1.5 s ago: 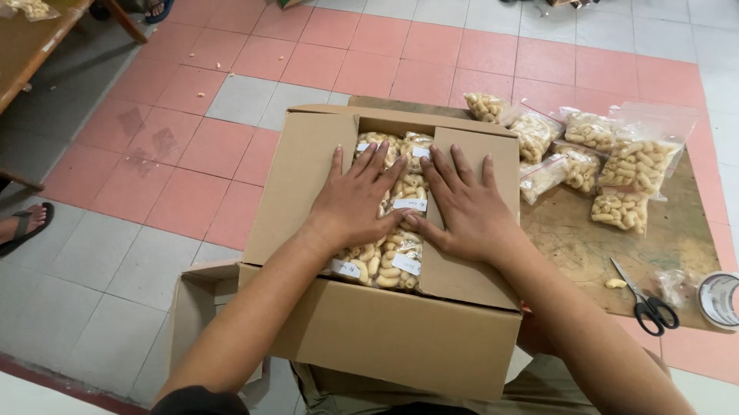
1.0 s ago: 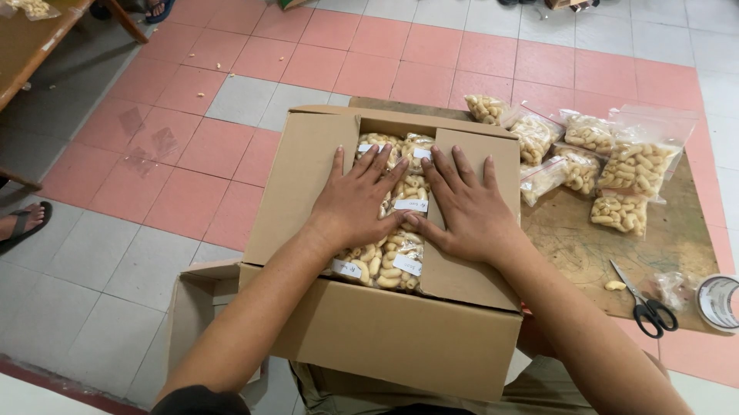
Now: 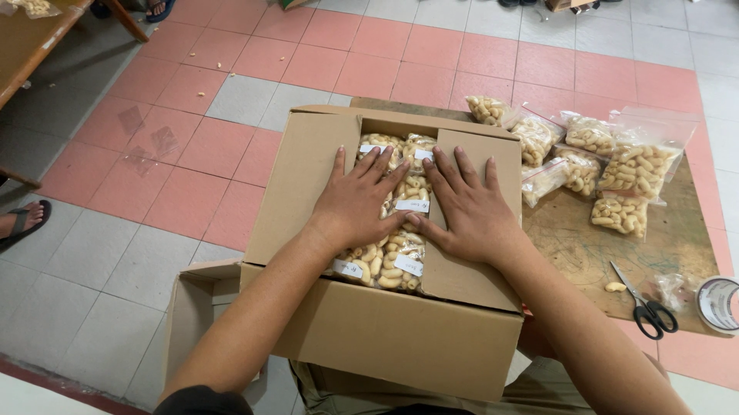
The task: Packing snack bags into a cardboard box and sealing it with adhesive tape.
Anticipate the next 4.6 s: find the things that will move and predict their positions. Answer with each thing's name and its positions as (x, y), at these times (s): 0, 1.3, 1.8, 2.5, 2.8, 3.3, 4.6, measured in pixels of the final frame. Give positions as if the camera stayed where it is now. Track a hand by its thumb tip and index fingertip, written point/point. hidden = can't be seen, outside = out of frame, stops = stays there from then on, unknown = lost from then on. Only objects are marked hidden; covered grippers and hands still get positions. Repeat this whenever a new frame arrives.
left hand: (411, 213)/(407, 164) (397, 181)/(354, 136) (399, 191)/(363, 141) (347, 145)/(341, 124) (345, 146)/(342, 132) (348, 137)/(293, 116) (346, 150)/(299, 90)
right hand: (410, 222)/(425, 164) (412, 222)/(425, 164) (426, 198)/(443, 154) (456, 179)/(476, 145) (461, 170)/(473, 154) (470, 153)/(497, 139) (469, 156)/(485, 128)

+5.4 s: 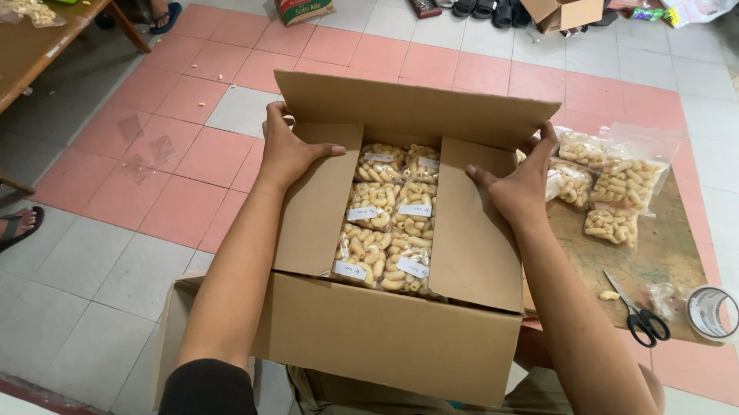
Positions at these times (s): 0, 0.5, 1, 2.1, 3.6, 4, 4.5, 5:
left hand: (342, 154)/(292, 110) (346, 157)/(272, 92) (277, 168)/(275, 134) (384, 167)/(358, 135) (308, 192)/(298, 161) (304, 200)/(297, 163) (293, 196)/(298, 166) (277, 175)/(300, 168)
right hand: (469, 169)/(544, 117) (508, 145)/(535, 135) (520, 163)/(519, 172) (390, 181)/(402, 143) (466, 265)/(455, 229) (535, 339)/(459, 285) (508, 378)/(451, 301) (535, 361)/(500, 268)

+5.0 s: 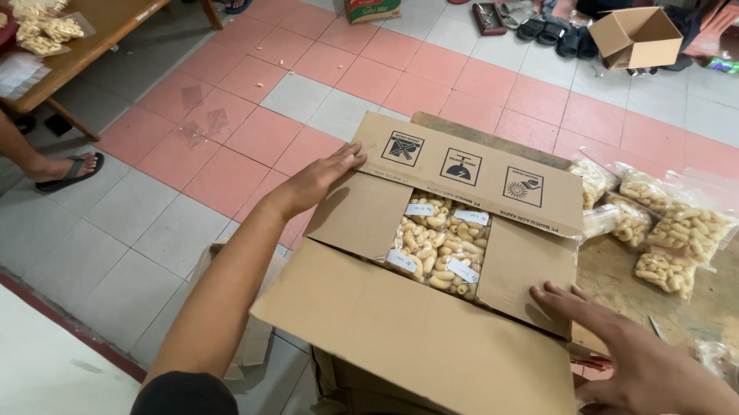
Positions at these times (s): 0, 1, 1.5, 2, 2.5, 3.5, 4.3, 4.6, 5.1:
brown cardboard box: (441, 233) (448, 213) (450, 211) (452, 213) (453, 212) (461, 213) (458, 215) stops
left hand: (351, 158)/(369, 156) (351, 179)/(363, 158) (367, 189)/(362, 153) (401, 181)/(398, 157) (456, 198)/(455, 172) (415, 162)/(398, 136) (414, 165)/(394, 137) (415, 166)/(393, 138) (447, 193)/(440, 166)
right hand: (573, 388)/(549, 289) (583, 309)/(538, 213) (476, 242)/(515, 188) (475, 234)/(505, 193) (470, 209)/(483, 192) (464, 207)/(473, 179) (463, 208)/(471, 181) (461, 198)/(473, 170) (460, 198)/(472, 170)

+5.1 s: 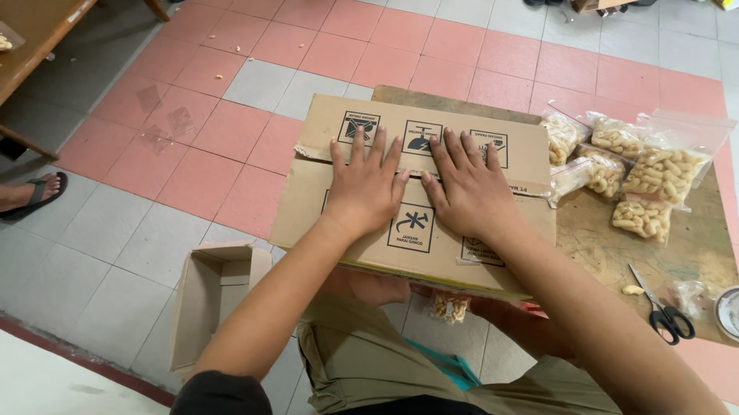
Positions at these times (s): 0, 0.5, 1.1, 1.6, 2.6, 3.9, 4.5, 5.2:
left hand: (407, 170)/(398, 142) (408, 173)/(403, 142) (408, 171)/(404, 143) (409, 174)/(405, 144) (414, 175)/(415, 147) (353, 150)/(326, 125) (361, 152)/(331, 126) (418, 180)/(408, 148)

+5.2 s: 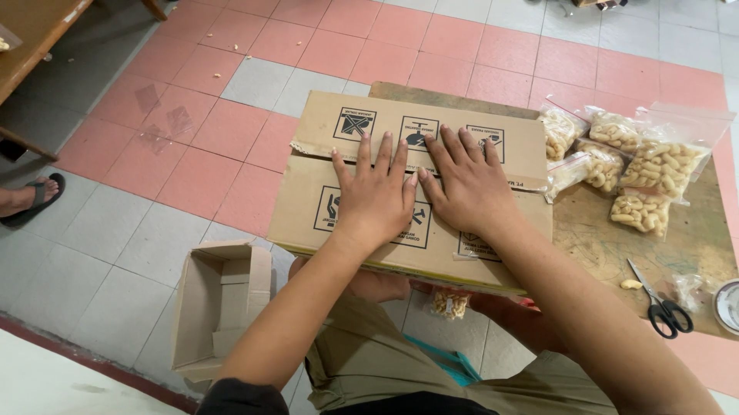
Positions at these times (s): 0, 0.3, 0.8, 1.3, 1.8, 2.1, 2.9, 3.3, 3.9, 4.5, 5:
brown cardboard box: (413, 187) (413, 188) (415, 190) (412, 186) (409, 188) (406, 188) (416, 194) (451, 201) (452, 204) (484, 225) (487, 219)
left hand: (414, 176)/(404, 145) (414, 176)/(403, 144) (416, 177)/(406, 146) (475, 198)/(474, 166) (377, 164)/(346, 136) (368, 150)/(339, 122) (394, 124)/(364, 88) (454, 125)/(439, 79) (470, 171)/(457, 132) (506, 238)/(480, 174) (519, 228)/(480, 170)
right hand: (419, 171)/(427, 140) (425, 173)/(428, 144) (480, 194)/(481, 159) (479, 192)/(482, 157) (481, 192)/(483, 160) (480, 196)/(488, 173) (454, 241)/(484, 219) (451, 260)/(496, 245) (447, 258)/(451, 198) (545, 270)/(534, 196) (492, 274)/(524, 212)

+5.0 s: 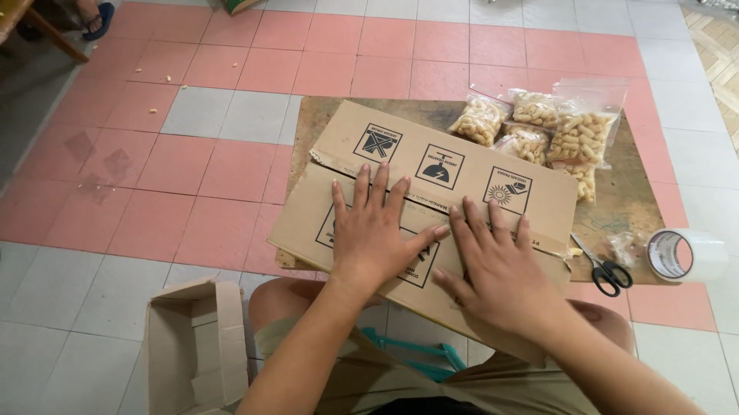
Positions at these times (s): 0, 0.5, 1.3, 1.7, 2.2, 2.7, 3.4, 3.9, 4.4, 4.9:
roll of clear adhesive tape: (684, 255) (684, 255) (684, 255) (684, 255) (684, 255) (672, 254) (647, 258) (642, 260) (652, 262) (660, 260)
left hand: (446, 227)/(405, 175) (445, 218)/(410, 183) (438, 220)/(424, 182) (531, 227)/(526, 189) outside/(734, 222) (729, 279)/outside (665, 255)/(657, 236) (648, 248)/(659, 224) (637, 250)/(640, 240) (643, 245)/(643, 241)
right hand: (432, 275)/(452, 209) (456, 266)/(457, 203) (471, 253)/(484, 198) (535, 248)/(547, 201) (691, 280)/(699, 241) (719, 276)/(738, 255) (696, 269)/outside (666, 268)/(694, 272) (673, 268)/(703, 272) (680, 267)/(713, 268)

